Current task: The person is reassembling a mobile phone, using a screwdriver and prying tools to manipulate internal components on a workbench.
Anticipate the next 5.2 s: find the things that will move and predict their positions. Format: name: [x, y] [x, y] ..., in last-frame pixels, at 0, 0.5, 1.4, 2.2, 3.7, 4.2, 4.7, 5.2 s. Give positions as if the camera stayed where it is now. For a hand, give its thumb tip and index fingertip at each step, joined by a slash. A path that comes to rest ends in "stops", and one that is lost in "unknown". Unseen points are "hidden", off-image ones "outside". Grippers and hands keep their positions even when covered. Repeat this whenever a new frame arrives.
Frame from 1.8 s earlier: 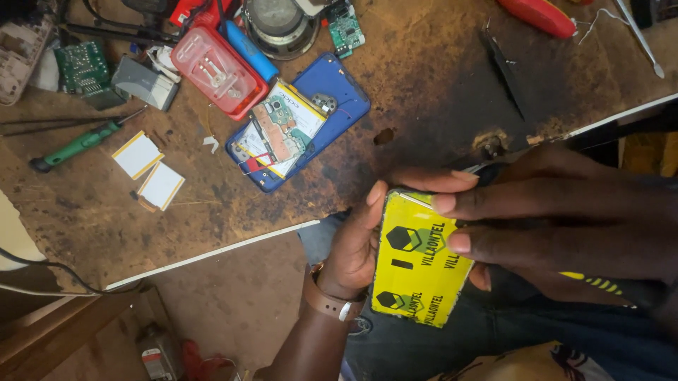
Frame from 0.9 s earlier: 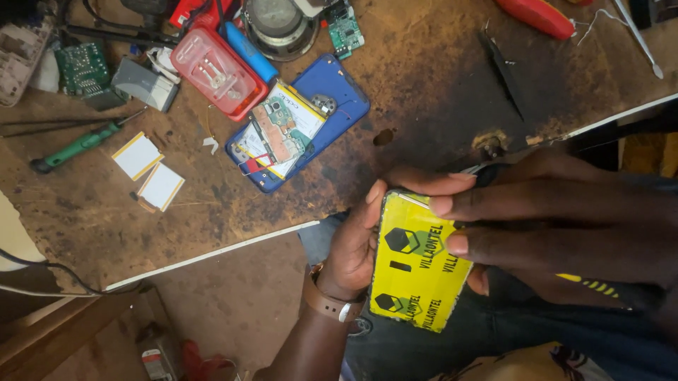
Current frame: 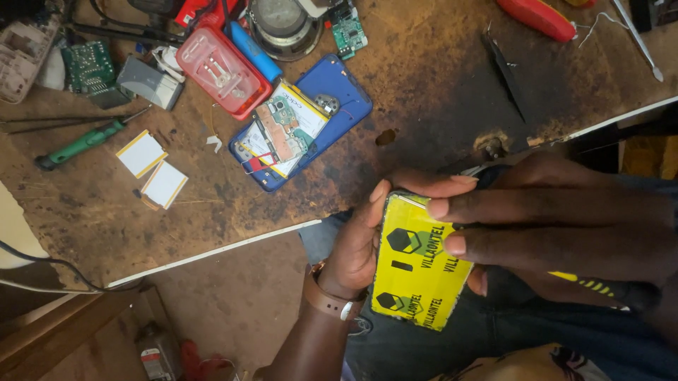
phone frame with yellow sticker: [422, 261] [427, 266] [433, 273] [434, 273] [433, 274] [434, 270] [441, 272] [441, 280]
yellow and black screwdriver: [561, 275] [571, 256] [574, 217] [581, 246] [580, 239] [578, 222] [580, 185] [573, 202]
left hand: [384, 184]/[471, 184] [391, 185]/[482, 171] [397, 190]/[472, 130] [404, 198]/[449, 202] [398, 196]/[467, 200] [403, 197]/[452, 203] [436, 253]/[427, 190] [414, 202]/[466, 208]
right hand: [521, 287]/[448, 243] [507, 269]/[461, 239] [470, 234]/[448, 192] [502, 231]/[449, 200] [501, 238]/[449, 204] [468, 220]/[417, 195] [462, 309]/[437, 199] [475, 223]/[426, 211]

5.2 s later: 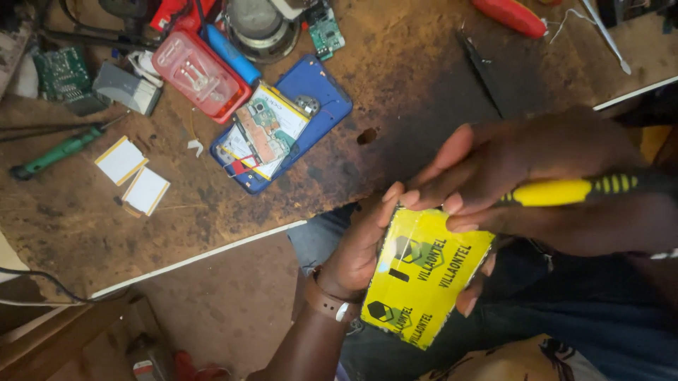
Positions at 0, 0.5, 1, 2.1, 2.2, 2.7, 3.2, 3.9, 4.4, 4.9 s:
phone frame with yellow sticker: [424, 275] [424, 274] [427, 273] [410, 235] [393, 224] [432, 187] [417, 206] [412, 203] [416, 210] [416, 212]
yellow and black screwdriver: [546, 194] [563, 197] [563, 200] [617, 121] [533, 137] [521, 222] [468, 263] [475, 255] [487, 263] [490, 268]
left hand: [394, 199]/[445, 203] [394, 189]/[489, 201] [394, 189]/[488, 178] [339, 172]/[414, 105] [311, 174]/[386, 108] [358, 172]/[351, 148] [360, 159]/[362, 170] [360, 163]/[360, 173] [354, 172]/[357, 176] [359, 175]/[360, 182]
right hand: [454, 217]/[408, 208] [503, 225]/[451, 202] [452, 308]/[423, 209] [523, 101]/[486, 56] [470, 140]/[456, 141] [458, 208]/[487, 217] [430, 236]/[454, 237] [429, 228]/[467, 240] [432, 230]/[479, 249] [431, 233]/[473, 255]

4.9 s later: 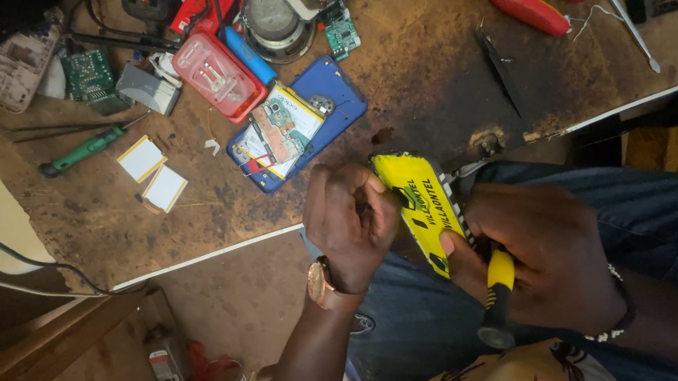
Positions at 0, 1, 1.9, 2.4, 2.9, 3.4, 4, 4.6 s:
phone frame with yellow sticker: [426, 214] [465, 200] [429, 203] [430, 207] [449, 205] [449, 214] [462, 193] [478, 231]
yellow and black screwdriver: [500, 272] [579, 246] [506, 265] [476, 269] [519, 235] [521, 240] [552, 227] [604, 240]
left hand: [368, 175]/[369, 182] [368, 192]/[382, 198] [372, 163]/[369, 167] [381, 155]/[373, 153] [384, 164]/[391, 154] [388, 156]/[387, 158] [344, 156]/[362, 167] [386, 209]/[369, 200]
right hand: [441, 235]/[483, 258] [489, 222]/[498, 236] [451, 226]/[484, 236] [435, 228]/[475, 248] [454, 211]/[506, 229] [451, 215]/[507, 230] [475, 192]/[526, 223] [505, 245]/[522, 257]

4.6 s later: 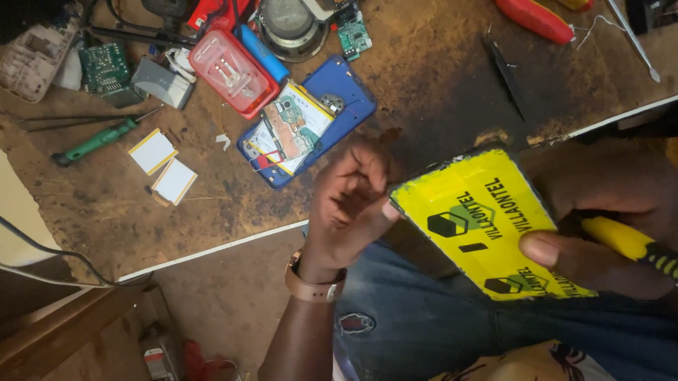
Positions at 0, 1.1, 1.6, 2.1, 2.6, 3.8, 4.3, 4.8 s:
phone frame with yellow sticker: [489, 228] [473, 241] [457, 227] [419, 207] [366, 227] [385, 236] [388, 233] [417, 200]
yellow and black screwdriver: [614, 237] [585, 238] [555, 240] [514, 195] [598, 190] [568, 260] [579, 258] [567, 248]
left hand: [399, 204]/[382, 195] [377, 222]/[382, 194] [374, 191]/[383, 165] [350, 202]/[438, 117] [293, 204]/[410, 139] [324, 209]/[430, 156] [325, 208]/[437, 153] [393, 239]/[398, 110]
right hand: [517, 241]/[532, 254] [497, 240]/[517, 259] [478, 231]/[471, 232] [447, 206]/[439, 210] [581, 166]/[497, 160] [499, 253]/[481, 208] [507, 231]/[497, 200] [506, 248]/[464, 189]

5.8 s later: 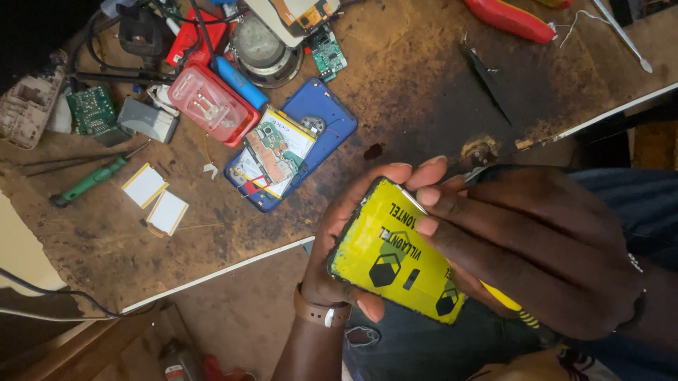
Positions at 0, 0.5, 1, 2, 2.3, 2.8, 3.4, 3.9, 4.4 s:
phone frame with yellow sticker: [400, 254] [408, 264] [408, 267] [406, 268] [405, 275] [403, 284] [409, 283] [423, 258] [429, 261]
yellow and black screwdriver: [500, 295] [511, 301] [516, 305] [512, 295] [520, 303] hidden hidden [606, 261] [499, 199]
left hand: [371, 309]/[406, 168] [371, 308]/[424, 172] [374, 316]/[427, 178] [353, 300]/[398, 162] [342, 299]/[408, 168] [342, 303]/[406, 181] [340, 296]/[412, 175] [397, 276]/[414, 130] [430, 279]/[412, 125]
right hand: [441, 273]/[426, 222] [447, 265]/[433, 227] [450, 275]/[434, 227] [463, 272]/[439, 223] [453, 281]/[431, 223] [447, 267]/[432, 231] [451, 263]/[439, 224] [525, 194]/[499, 148] [495, 190]/[464, 189]

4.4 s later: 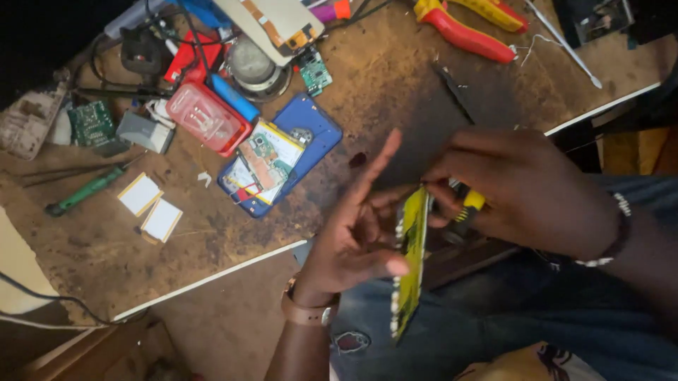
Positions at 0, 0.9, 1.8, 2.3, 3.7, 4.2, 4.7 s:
phone frame with yellow sticker: [410, 259] [410, 250] [408, 254] [398, 259] [405, 253] [343, 250] [377, 201]
yellow and black screwdriver: [472, 201] [448, 189] [445, 189] [453, 180] [449, 197] [434, 71] [422, 83]
left hand: [408, 271]/[391, 135] [418, 251]/[408, 155] [400, 245]/[411, 159] [381, 249]/[400, 153] [406, 250]/[412, 162] [298, 215]/[378, 143] [266, 183]/[354, 128]
right hand: [470, 194]/[441, 193] [442, 195]/[432, 183] [428, 191]/[432, 190] [436, 187]/[413, 172] [440, 189]/[436, 201] [443, 110]/[442, 58] [447, 169]/[442, 160]

